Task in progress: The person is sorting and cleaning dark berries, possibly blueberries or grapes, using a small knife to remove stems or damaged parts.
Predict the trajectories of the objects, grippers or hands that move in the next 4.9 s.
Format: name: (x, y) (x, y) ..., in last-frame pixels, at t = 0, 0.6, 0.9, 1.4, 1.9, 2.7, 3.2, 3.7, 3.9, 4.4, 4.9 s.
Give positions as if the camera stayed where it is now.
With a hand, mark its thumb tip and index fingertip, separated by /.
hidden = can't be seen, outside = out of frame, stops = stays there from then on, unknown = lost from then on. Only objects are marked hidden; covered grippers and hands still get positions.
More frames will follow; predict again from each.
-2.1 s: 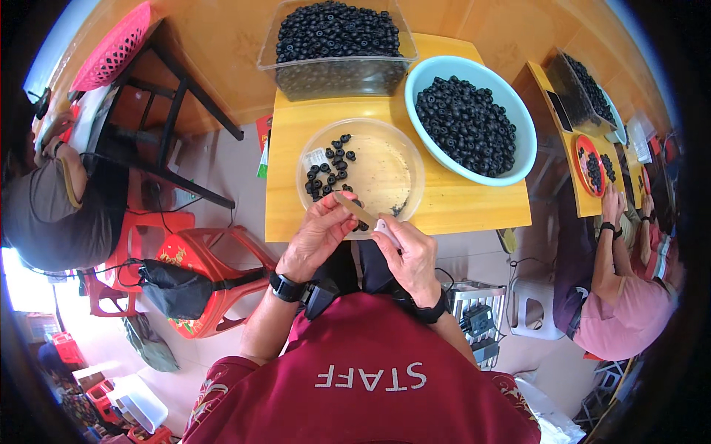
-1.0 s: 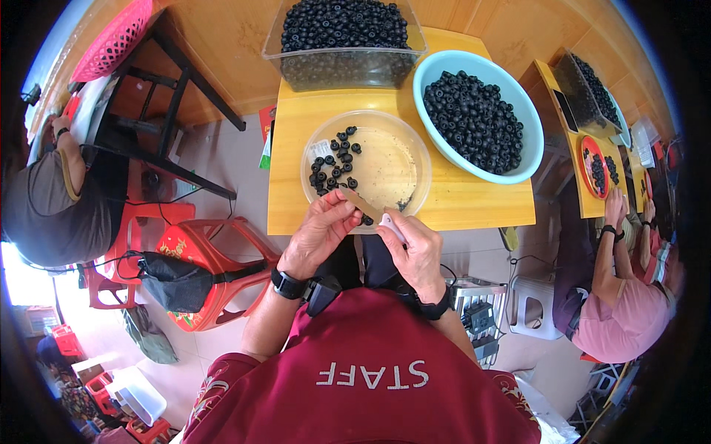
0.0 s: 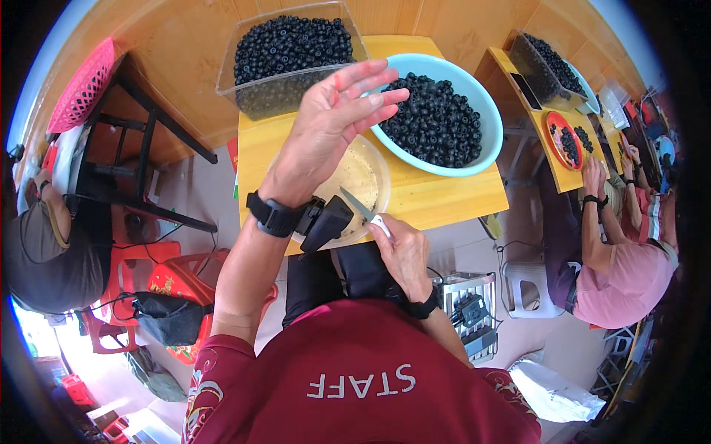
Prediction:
small white-handled knife: (370, 215) (372, 213) (370, 213) (370, 208) (343, 226) (344, 228) (373, 208) (371, 215) stops
dark round berry: hidden hidden hidden (323, 205) (323, 212) (323, 215) (316, 218) (343, 158) hidden hidden hidden
left hand: (376, 100)/(380, 74) (326, 225)/(329, 216) (330, 227)/(335, 219) (318, 210)/(318, 196) (311, 214)/(318, 202) (311, 220)/(317, 208) (306, 220)/(310, 208) (338, 156)/(343, 147) (368, 101)/(374, 85) (338, 234)/(338, 224) (342, 235)/(336, 225)
right hand: (373, 228)/(381, 222) (374, 224)/(381, 217) (371, 224)/(378, 217) (370, 223)/(377, 211) (347, 239)/(352, 220) (350, 239)/(354, 218) (376, 220)/(383, 208) (376, 226)/(382, 217) (376, 225)/(381, 215) stops

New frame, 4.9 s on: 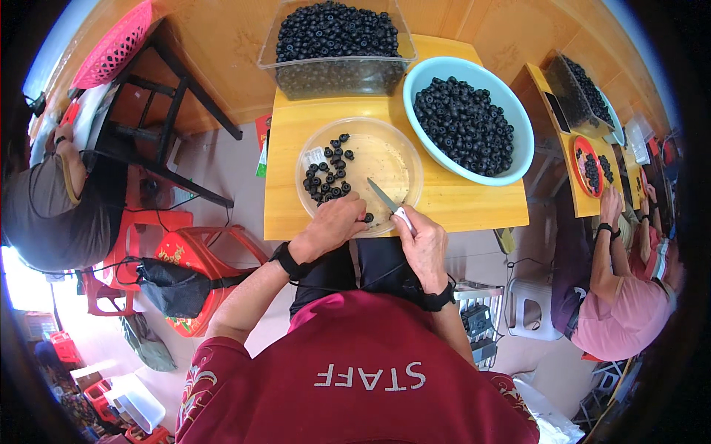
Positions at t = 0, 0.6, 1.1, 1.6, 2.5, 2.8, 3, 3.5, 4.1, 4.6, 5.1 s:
small white-handled knife: (394, 208) (399, 205) (390, 209) (367, 221) (406, 198) (398, 203) (394, 209) (391, 212) (393, 212) (400, 205) (404, 204)
dark round berry: hidden (352, 198) (352, 200) (353, 203) (342, 212) (340, 206) (341, 203) hidden hidden hidden hidden
left hand: (364, 227)/(359, 216) (348, 189)/(353, 192) (344, 199)/(355, 188) (340, 203)/(351, 194) (333, 208)/(338, 202) (330, 206)/(337, 196) (331, 207)/(336, 193) (331, 199)/(321, 193) (411, 79)/(414, 67) (365, 218)/(364, 205) (363, 208)/(363, 200)
right hand: (396, 219)/(403, 210) (399, 217)/(407, 208) (390, 222)/(398, 211) (371, 233)/(379, 218) (406, 211)/(414, 197) (399, 216)/(407, 203) (396, 220)/(403, 208) (393, 224)/(401, 214) (395, 223)/(401, 217) (401, 217)/(409, 208) (403, 217)/(410, 206)

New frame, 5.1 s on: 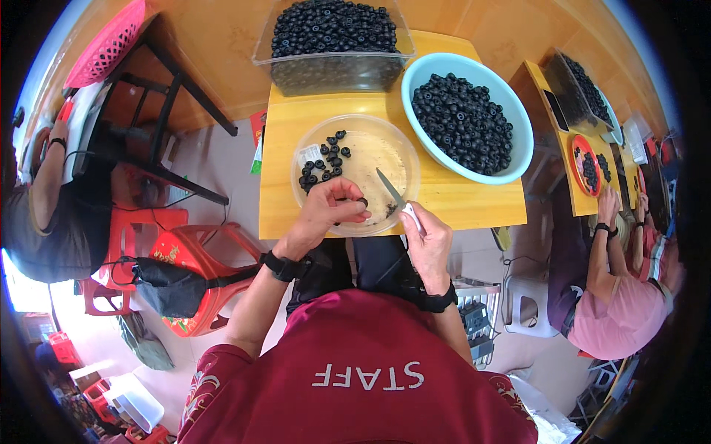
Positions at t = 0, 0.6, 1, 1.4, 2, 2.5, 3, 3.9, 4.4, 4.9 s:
small white-handled knife: (402, 203) (370, 220) (372, 219) (399, 195) (391, 205) (383, 209) (377, 211) (381, 210) (406, 209) (406, 208)
dark round berry: (362, 202) (353, 202) (350, 204) (339, 218) (333, 201) (341, 199) (348, 196) (345, 194) hidden hidden
left hand: (360, 207)/(360, 199) (345, 203)/(352, 192) (341, 203)/(348, 196) (334, 212)/(340, 206) (334, 207)/(336, 190) (327, 198)/(318, 192) (339, 193)/(345, 184) (334, 193)/(337, 185) (413, 92)/(418, 74) (350, 211)/(357, 201)
right hand: (400, 216)/(408, 206) (373, 234)/(382, 215) (374, 233)/(382, 212) (401, 211)/(406, 197) (393, 218)/(400, 206) (386, 221)/(393, 214) (382, 221)/(389, 209) (380, 223)/(390, 209) (406, 223)/(412, 213) (407, 220)/(413, 211)

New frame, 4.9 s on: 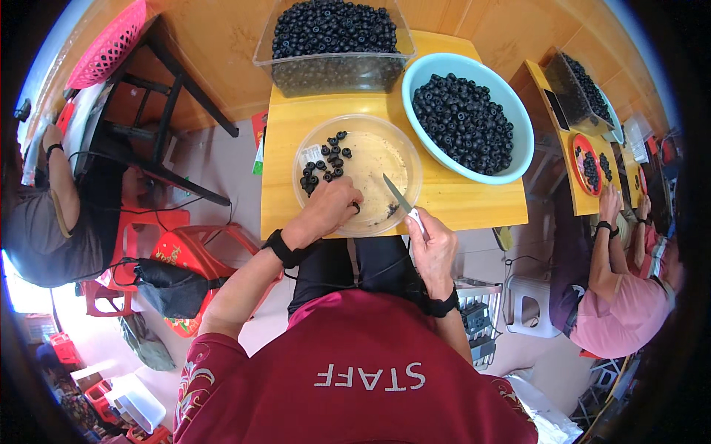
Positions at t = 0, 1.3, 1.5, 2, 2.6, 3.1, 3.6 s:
small white-handled knife: (408, 208) (369, 216) (371, 215) (395, 196) (389, 207) (390, 206) (395, 204)
dark round berry: (355, 208) (349, 197) (350, 198) (339, 204) (361, 170) hidden hidden
left hand: (352, 211)/(358, 201) (334, 199)/(344, 187) (334, 199)/(345, 189) (328, 206)/(337, 195) (358, 168)/(363, 160) (372, 152)/(375, 142) (337, 201)/(340, 189)
right hand: (409, 220)/(414, 211) (372, 230)/(380, 210) (372, 230)/(381, 209) (398, 209)/(405, 196) (392, 219)/(400, 213) (392, 217)/(399, 210) (396, 216)/(403, 206)

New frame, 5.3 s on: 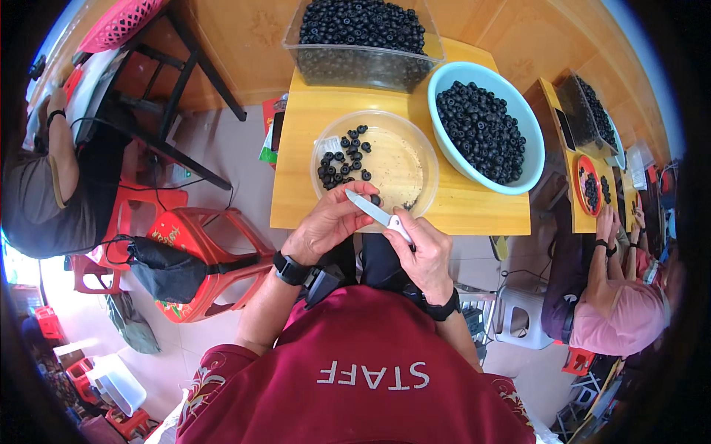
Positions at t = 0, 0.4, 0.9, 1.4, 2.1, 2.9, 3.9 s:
small white-handled knife: (386, 219) (386, 217) (412, 199) (399, 209) (400, 209) (406, 206) (395, 211)
dark round berry: (374, 200) (372, 201) (362, 206) (354, 197) (462, 153) hidden hidden
dark round berry: hidden hidden hidden hidden hidden (352, 207) (371, 202)
left hand: (362, 198)/(372, 189) (359, 200)/(367, 193) (353, 205)/(359, 197) (353, 205)/(355, 186) (443, 150)/(443, 139) (348, 210)/(356, 199) (368, 196)/(371, 186)
right hand: (386, 233)/(397, 214) (386, 231)/(397, 211) (413, 213)/(422, 199) (401, 219)/(408, 210) (399, 221)/(407, 212) (406, 217)/(414, 206) (394, 224)/(404, 207)

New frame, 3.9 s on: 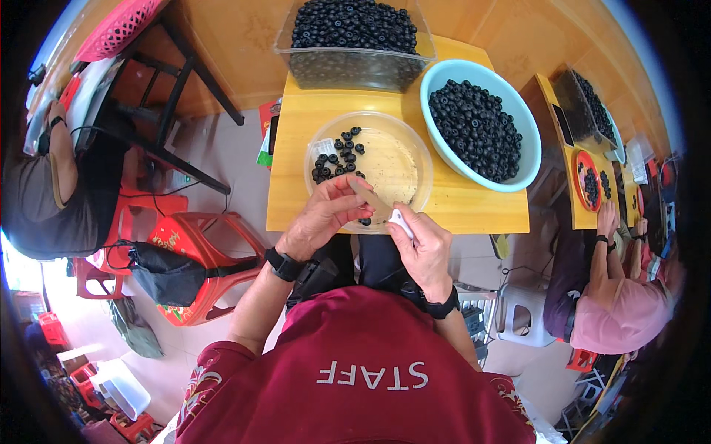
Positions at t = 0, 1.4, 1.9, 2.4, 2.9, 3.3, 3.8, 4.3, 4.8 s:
small white-handled knife: (389, 212) (375, 209) (397, 196) (388, 205) (400, 203) (403, 202) (402, 202) (390, 210) (377, 215)
dark round berry: (366, 203) (357, 195) (348, 197) hidden hidden hidden hidden hidden hidden
dark round berry: (364, 221) (364, 221) (364, 221) (364, 221) (364, 221) (364, 221) (373, 210) (364, 197) (361, 198)
left hand: (361, 198)/(365, 187) (343, 196)/(350, 188) (338, 198)/(346, 185) (336, 191)/(334, 183) (448, 94)/(450, 87) (362, 213)/(363, 204) (369, 210)/(374, 205) (354, 193)/(364, 184) (353, 199)/(361, 188)
right hand: (388, 225)/(398, 208) (379, 220)/(386, 200) (400, 208)/(406, 195) (390, 216)/(398, 208) (402, 215)/(409, 210) (404, 213)/(410, 208) (403, 213)/(410, 208) (390, 221)/(398, 208) (378, 229)/(387, 211)

